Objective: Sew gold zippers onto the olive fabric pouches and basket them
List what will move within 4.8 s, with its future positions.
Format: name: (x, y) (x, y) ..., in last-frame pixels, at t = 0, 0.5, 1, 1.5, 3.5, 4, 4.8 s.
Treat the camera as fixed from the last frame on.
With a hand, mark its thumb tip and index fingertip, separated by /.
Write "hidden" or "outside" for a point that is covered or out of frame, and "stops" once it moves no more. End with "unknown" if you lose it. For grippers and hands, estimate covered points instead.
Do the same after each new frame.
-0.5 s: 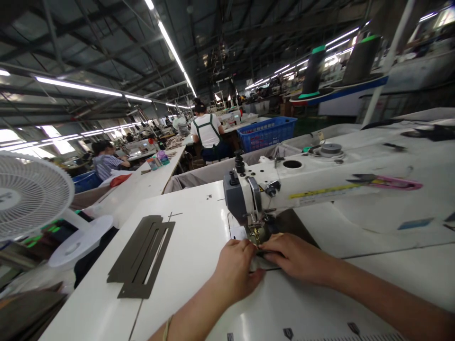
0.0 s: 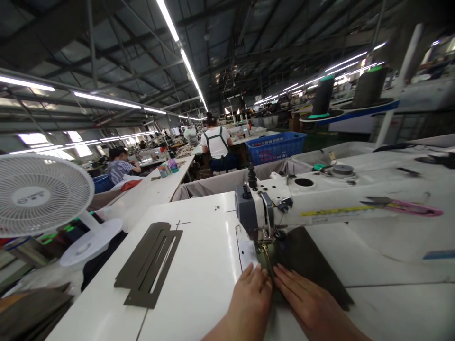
olive fabric pouch with gold zipper: (302, 265) (299, 255) (297, 248) (291, 251) (310, 262) (314, 274) (318, 289)
left hand: (268, 284)/(273, 280) (269, 270)/(274, 271) (259, 257)/(264, 261) (263, 264)/(267, 263) (250, 245)/(266, 258) unknown
right hand: (295, 293)/(273, 281) (288, 276)/(269, 267) (279, 257)/(262, 251) (280, 262)/(267, 254) unknown

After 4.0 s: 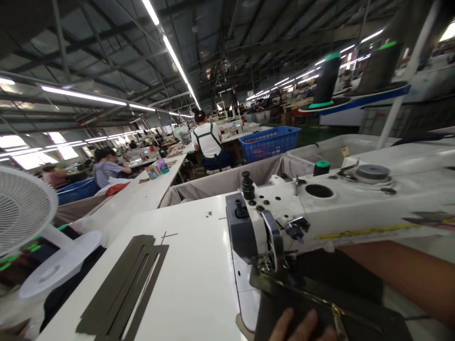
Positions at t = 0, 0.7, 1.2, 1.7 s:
olive fabric pouch with gold zipper: (338, 321) (340, 333) (339, 324) (330, 314)

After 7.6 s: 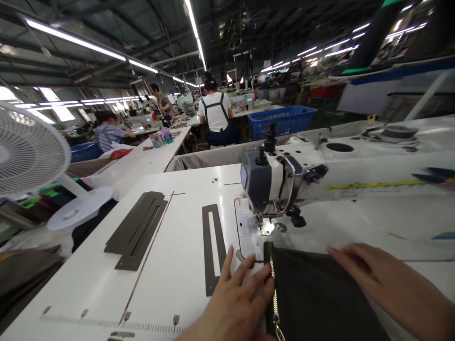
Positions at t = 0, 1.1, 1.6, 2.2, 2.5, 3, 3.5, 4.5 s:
olive fabric pouch with gold zipper: (316, 298) (315, 289) (319, 284) (323, 288) (327, 285) (324, 269) (327, 272) (311, 242)
olive slotted zipper frame strip: (214, 246) (214, 246) (231, 291) (266, 296) (277, 287) (272, 276) (263, 271) (275, 250)
left hand: outside/(275, 280) outside/(276, 247) outside/(239, 310) (248, 277)/(257, 260) (266, 271)/(269, 267) (269, 269)/(268, 269) (261, 269)/(267, 263) (266, 240)/(270, 239)

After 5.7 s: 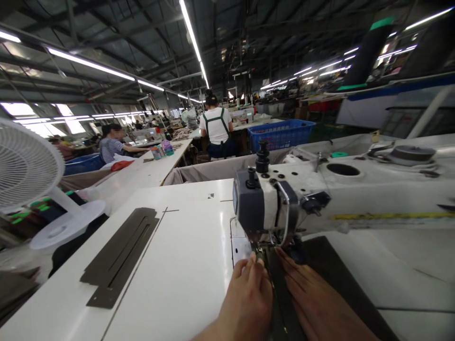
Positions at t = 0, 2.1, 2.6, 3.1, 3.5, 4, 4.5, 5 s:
olive fabric pouch with gold zipper: (323, 284) (325, 291) (315, 273) (314, 271) (307, 265) (303, 271) (307, 272) (312, 270)
olive slotted zipper frame strip: (277, 289) (278, 294) (272, 273) (269, 264) (268, 269) (276, 274) stops
left hand: (265, 277)/(269, 275) (273, 286)/(272, 280) (267, 275)/(270, 269) (260, 278)/(267, 263) (260, 294)/(265, 270) (265, 281)/(271, 278) (270, 287)/(277, 289) (258, 301)/(275, 284)

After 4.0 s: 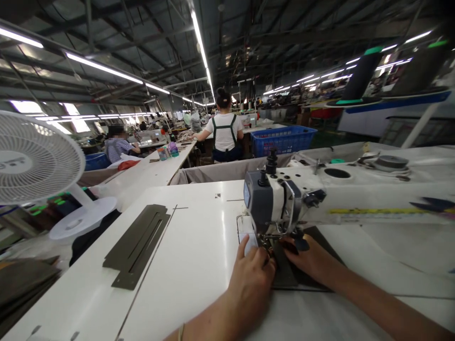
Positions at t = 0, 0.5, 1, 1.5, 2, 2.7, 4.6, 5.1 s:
olive fabric pouch with gold zipper: (304, 260) (308, 262) (312, 260) (315, 257) (313, 249) (304, 244) (338, 283) (329, 288)
olive slotted zipper frame strip: (280, 263) (280, 266) (280, 263) (279, 260) (276, 250) (271, 245) (317, 258) (312, 259)
left hand: (271, 268)/(276, 266) (275, 273)/(281, 275) (265, 285)/(280, 270) (271, 275)/(278, 274) (273, 258)/(275, 259) (265, 253)/(268, 254) (253, 237)/(266, 256) unknown
right hand: (280, 245)/(278, 252) (279, 241)/(284, 252) (287, 249)/(281, 249) (295, 280)/(273, 272) (287, 259)/(270, 260) (287, 249)/(277, 258) unknown

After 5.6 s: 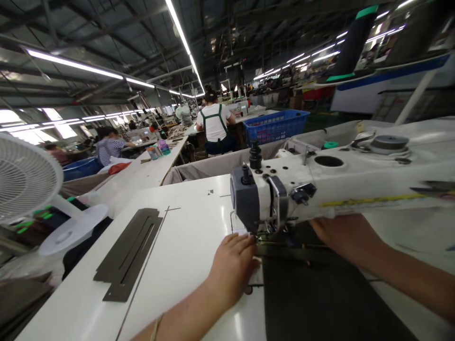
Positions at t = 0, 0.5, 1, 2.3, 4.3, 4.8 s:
olive fabric pouch with gold zipper: (316, 289) (325, 299) (326, 289) (322, 281) (294, 291) (312, 294)
olive slotted zipper frame strip: (302, 253) (315, 247) (315, 237) (309, 230) (305, 278) (317, 279)
left hand: (261, 257)/(264, 254) (255, 248)/(258, 251) (257, 250)/(263, 249) (259, 245)/(261, 249) (273, 272)/(273, 264) (273, 260)/(275, 262)
right hand: (302, 232)/(295, 232) (269, 258)/(267, 254) (275, 255)/(263, 242) (274, 249)/(258, 238) unknown

